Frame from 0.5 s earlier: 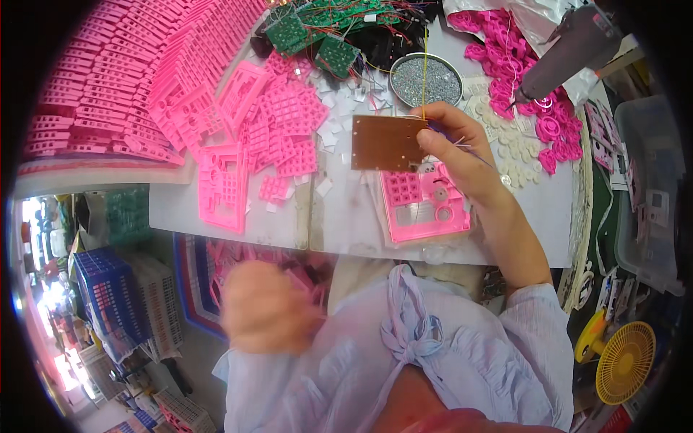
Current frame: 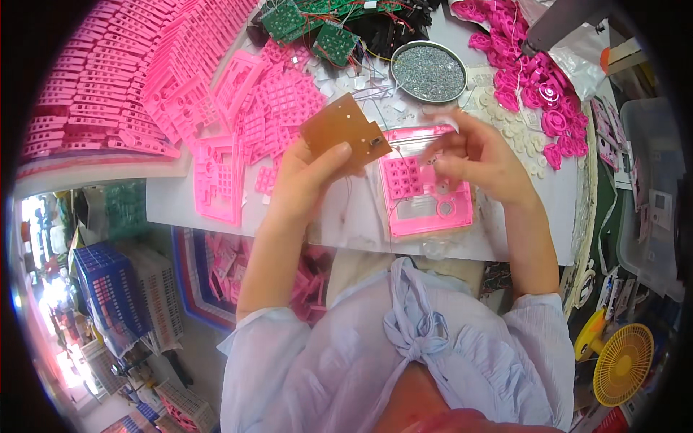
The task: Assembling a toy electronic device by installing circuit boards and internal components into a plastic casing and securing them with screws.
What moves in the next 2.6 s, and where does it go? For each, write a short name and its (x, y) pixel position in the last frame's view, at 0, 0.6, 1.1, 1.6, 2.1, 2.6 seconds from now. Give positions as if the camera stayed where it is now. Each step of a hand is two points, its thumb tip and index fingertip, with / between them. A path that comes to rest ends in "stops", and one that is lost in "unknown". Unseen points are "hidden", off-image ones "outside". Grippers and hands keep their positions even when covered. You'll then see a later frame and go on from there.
brown circuit board with wires: (344, 135) (355, 151) (383, 194) (427, 241) (417, 254) (429, 186)
left hand: (344, 144)/(351, 125) (359, 164)/(378, 149) (381, 207)/(386, 194) (397, 242)/(410, 228) (415, 271)/(421, 257) (405, 270)/(414, 245)
right hand: (436, 156)/(421, 121) (418, 121)/(387, 120) (477, 205)/(470, 202) (466, 293)/(465, 229) (435, 258)/(406, 223) (434, 167)/(426, 159)

